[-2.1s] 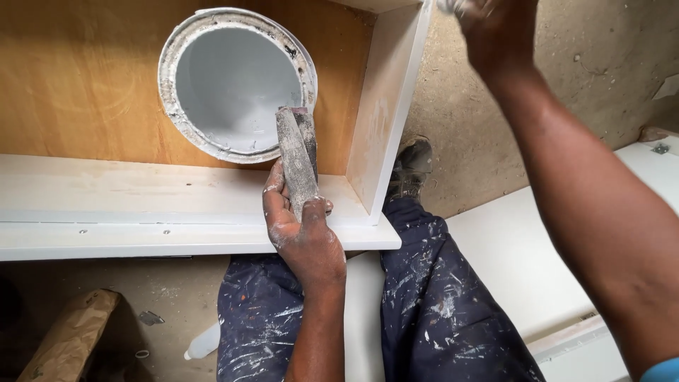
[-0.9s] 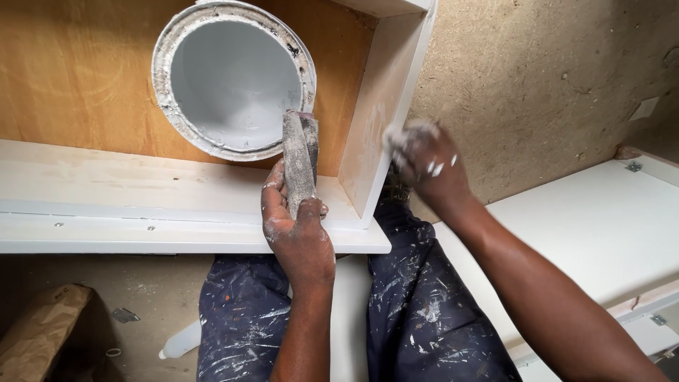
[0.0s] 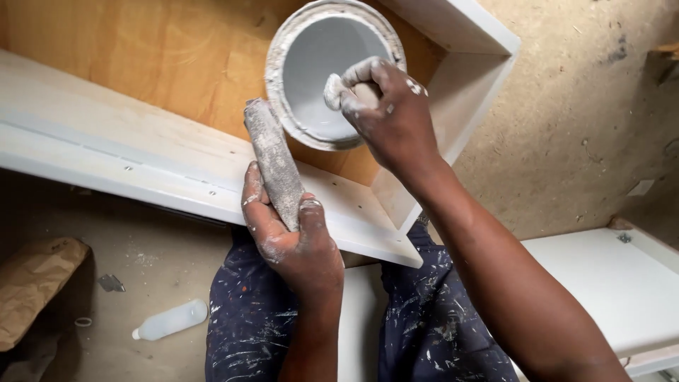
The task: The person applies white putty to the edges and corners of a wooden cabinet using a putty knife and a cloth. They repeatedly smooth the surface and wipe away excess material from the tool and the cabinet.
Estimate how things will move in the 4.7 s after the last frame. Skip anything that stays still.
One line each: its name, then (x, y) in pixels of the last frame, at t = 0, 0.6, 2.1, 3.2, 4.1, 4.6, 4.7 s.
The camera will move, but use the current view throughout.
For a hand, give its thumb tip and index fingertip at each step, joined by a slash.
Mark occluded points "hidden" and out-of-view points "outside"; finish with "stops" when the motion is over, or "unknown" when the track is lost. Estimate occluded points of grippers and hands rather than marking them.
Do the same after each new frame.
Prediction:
folded gray sandpaper strip: (275, 164) (231, 166) (231, 167) (244, 164) (263, 157) stops
wadded cloth coated in white putty: (342, 92) hidden (370, 126) (370, 139) (342, 47) (338, 66) (362, 74)
left hand: (309, 207)/(259, 168) (273, 204)/(226, 178) (261, 203)/(240, 179) (278, 200)/(250, 177) (287, 196)/(268, 169) stops
right hand: (343, 99)/(350, 91) (343, 62)/(352, 52) (367, 100)/(368, 115) (387, 119)/(371, 123) (340, 61)/(339, 55) (344, 48)/(340, 61) (376, 41)/(362, 57)

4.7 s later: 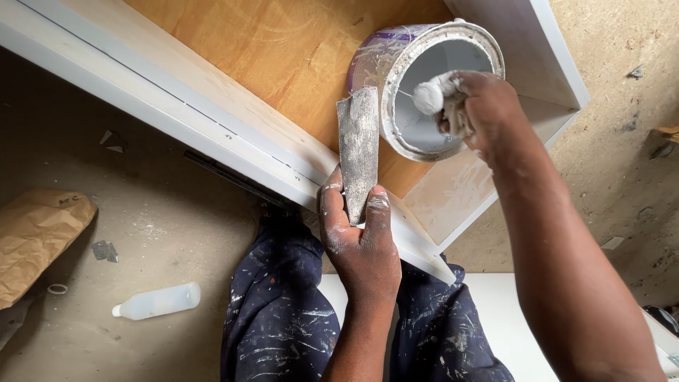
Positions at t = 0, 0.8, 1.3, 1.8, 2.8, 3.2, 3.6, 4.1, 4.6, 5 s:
folded gray sandpaper strip: (359, 153) (360, 153) (357, 153) (363, 163) (387, 179) (389, 179) (389, 178) (389, 178) (419, 191) (432, 193)
wadded cloth coated in white putty: (435, 99) (425, 148) (425, 150) (460, 158) (433, 261) (428, 256) (408, 248) (433, 224) (428, 224) (505, 164)
left hand: (377, 198)/(355, 169) (380, 195)/(355, 167) (378, 196)/(352, 169) (381, 203)/(355, 177) (396, 217)/(375, 190) (397, 219)/(376, 191) (398, 218)/(376, 192) (401, 215)/(376, 191) (422, 227)/(405, 198) (430, 225)/(414, 197)
right hand: (463, 74)/(438, 83) (436, 133)/(435, 142) (435, 134)/(430, 144) (476, 153)/(468, 148) (445, 257)/(438, 253) (425, 264)/(430, 253) (407, 262)/(414, 255) (429, 236)/(436, 229) (426, 240)/(432, 228) (510, 166)/(508, 172)

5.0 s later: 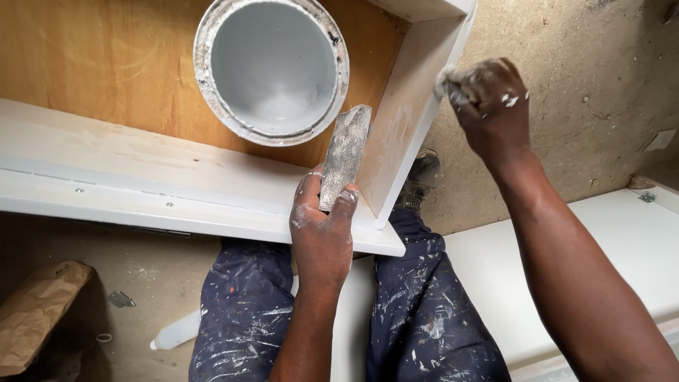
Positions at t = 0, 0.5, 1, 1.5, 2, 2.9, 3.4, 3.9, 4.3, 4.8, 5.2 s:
folded gray sandpaper strip: (345, 157) (348, 150) (355, 150) (352, 147) (351, 148) (367, 147) (369, 141) (344, 121) (309, 140) (170, 155) (118, 183)
wadded cloth coated in white putty: (450, 82) outside (469, 45) (449, 89) (388, 223) (486, 20) (501, 2) (432, 155) (387, 229) (352, 217) (272, 134)
left hand: (351, 192)/(334, 168) (353, 185)/(342, 162) (358, 183)/(345, 161) (355, 182)/(345, 160) (355, 180)/(343, 159) (368, 178)/(358, 161) (370, 175)/(359, 156) (350, 157)/(331, 134) (318, 174)/(301, 151) (208, 191)/(167, 175) (162, 216)/(136, 203)
right hand: (456, 81)/(457, 89) outside (479, 38)/(482, 47) (447, 88)/(455, 91) (389, 237)/(396, 236) (493, 15)/(485, 15) outside (432, 159)/(442, 142) (389, 241)/(392, 230) (349, 229)/(357, 231) (275, 148)/(276, 130)

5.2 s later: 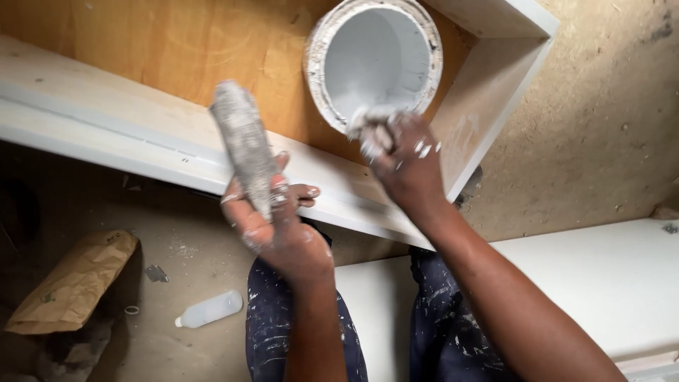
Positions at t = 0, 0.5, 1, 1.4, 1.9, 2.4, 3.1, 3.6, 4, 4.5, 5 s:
folded gray sandpaper strip: (244, 146) (221, 156) (225, 158) (240, 162) (241, 167) (245, 172) (284, 191) (284, 200) (275, 201) (292, 198) (268, 201)
wadded cloth coated in white putty: (366, 126) (388, 105) (409, 85) (401, 110) (419, 111) (427, 162) (435, 216) (434, 228) (350, 204) (460, 231) (418, 224)
left hand: (281, 184)/(248, 168) (269, 196)/(246, 167) (273, 200)/(252, 173) (284, 203)/(264, 178) (282, 207)/(265, 182) (289, 213)/(267, 188) (318, 233)/(301, 203) (319, 235)/(302, 211) (311, 234)/(290, 213) (324, 233)/(305, 209) (308, 235)/(284, 214)
right hand: (366, 140)/(370, 123) (384, 45)/(396, 35) (429, 59)/(415, 75) (413, 108)/(407, 110) (423, 82)/(424, 106) (427, 133)/(416, 142) (443, 223)/(438, 214) (440, 236)/(443, 233) (355, 201)/(360, 199) (467, 236)/(471, 235) (421, 233)/(428, 231)

